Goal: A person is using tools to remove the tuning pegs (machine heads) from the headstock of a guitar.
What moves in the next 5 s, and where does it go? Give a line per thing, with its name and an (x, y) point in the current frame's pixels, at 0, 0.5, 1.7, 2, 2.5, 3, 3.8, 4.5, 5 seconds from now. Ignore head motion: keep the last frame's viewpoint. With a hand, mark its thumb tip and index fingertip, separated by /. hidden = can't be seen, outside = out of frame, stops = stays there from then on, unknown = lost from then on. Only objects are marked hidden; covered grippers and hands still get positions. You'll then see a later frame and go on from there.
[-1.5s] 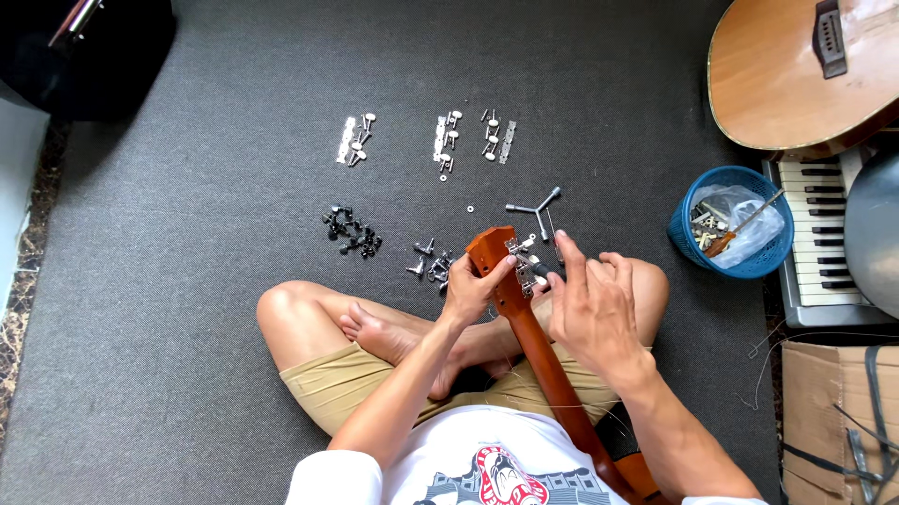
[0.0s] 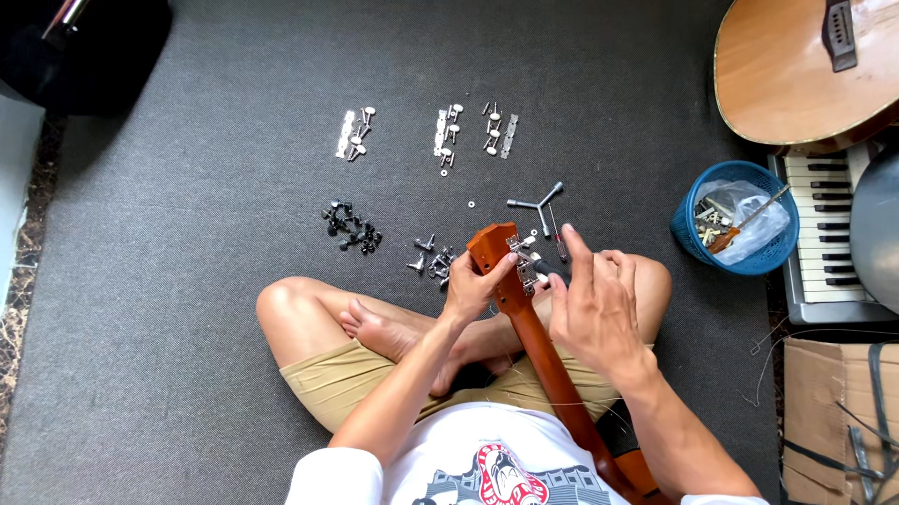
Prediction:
black-handled screwdriver: (546, 272) (545, 272) (544, 270) (547, 274) (548, 272) (548, 272) (550, 273) (645, 237) (545, 288)
right hand: (554, 277)/(564, 226) (554, 279)/(562, 227) (554, 274)/(567, 225) (540, 283)/(565, 221) (540, 279)/(569, 219) (553, 279)/(560, 223) (554, 281)/(550, 230) (632, 282)/(635, 225) (536, 264)/(531, 262)

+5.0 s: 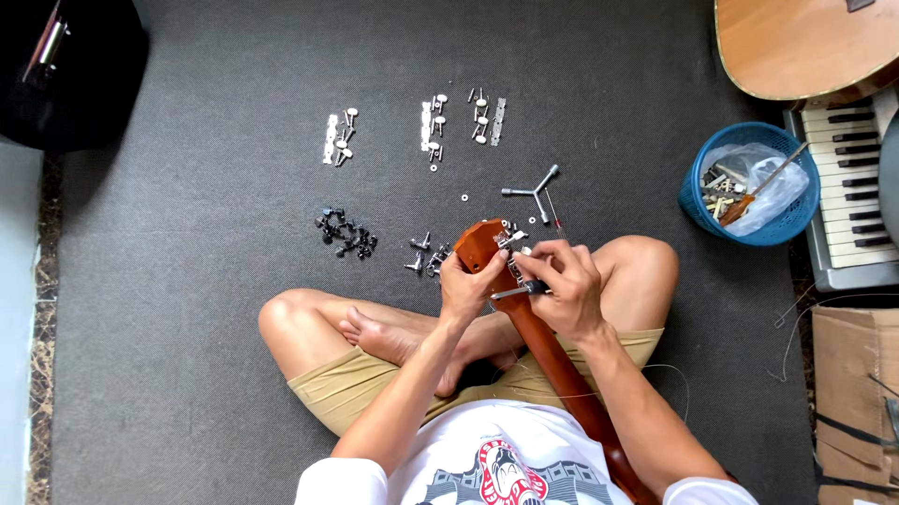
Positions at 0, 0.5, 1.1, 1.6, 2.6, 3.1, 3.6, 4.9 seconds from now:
black-handled screwdriver: (534, 288) (519, 285) (515, 283) (533, 286) (562, 299) (564, 305) (552, 312) (555, 326)
small metal tuner post with gear: hidden hidden hidden (427, 252) (487, 292) (490, 293) (492, 288) (498, 299)
left hand: (505, 256)/(491, 258) (500, 258)/(491, 253) (429, 241)/(479, 241) (421, 252)/(416, 245) (478, 299)/(469, 295) (481, 299)/(473, 296) (492, 295)/(489, 276) (501, 299)/(505, 287)
right hand: (523, 263)/(516, 261) (509, 258)/(503, 253) (504, 251)/(501, 254) (510, 255)/(509, 258) (499, 296)/(502, 289) (497, 301)/(502, 291) (492, 292)/(494, 286) (498, 303)/(497, 303)

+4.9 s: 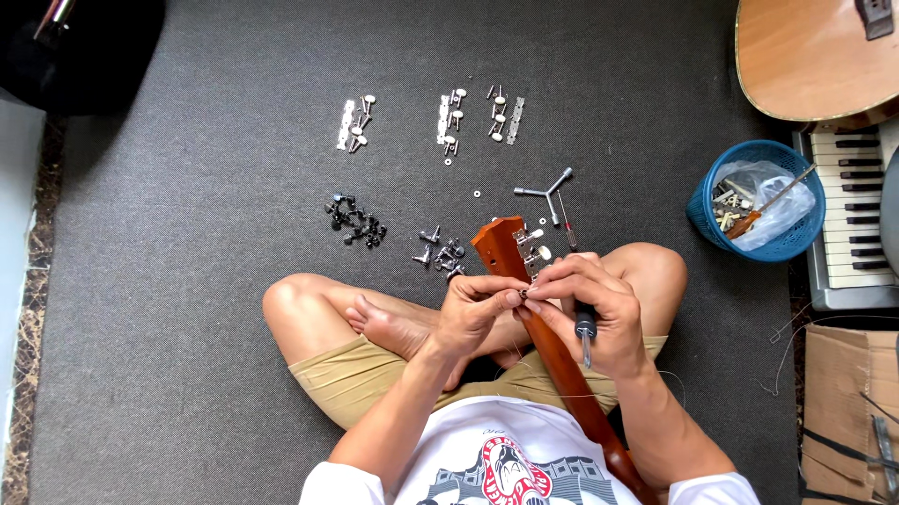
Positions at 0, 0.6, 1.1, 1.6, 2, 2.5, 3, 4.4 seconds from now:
black-handled screwdriver: (586, 324) (618, 239) (631, 231) (591, 285) (576, 282) (572, 280) (563, 282) (571, 298)
small metal tuner post with gear: (523, 295) (502, 288) (495, 289) (506, 295) stops
left hand: (521, 296)/(525, 284) (498, 290)/(503, 278) (493, 289)/(498, 278) (499, 296)/(508, 289) (500, 295)/(510, 289) (504, 295)/(513, 288) (506, 291)/(511, 281) (507, 297)/(500, 281)
right hand: (528, 298)/(529, 298) (619, 258)/(613, 229) (630, 231)/(665, 200) (608, 302)/(674, 265) (586, 297)/(645, 268) (580, 295)/(629, 269) (598, 296)/(603, 274) (590, 294)/(617, 301)

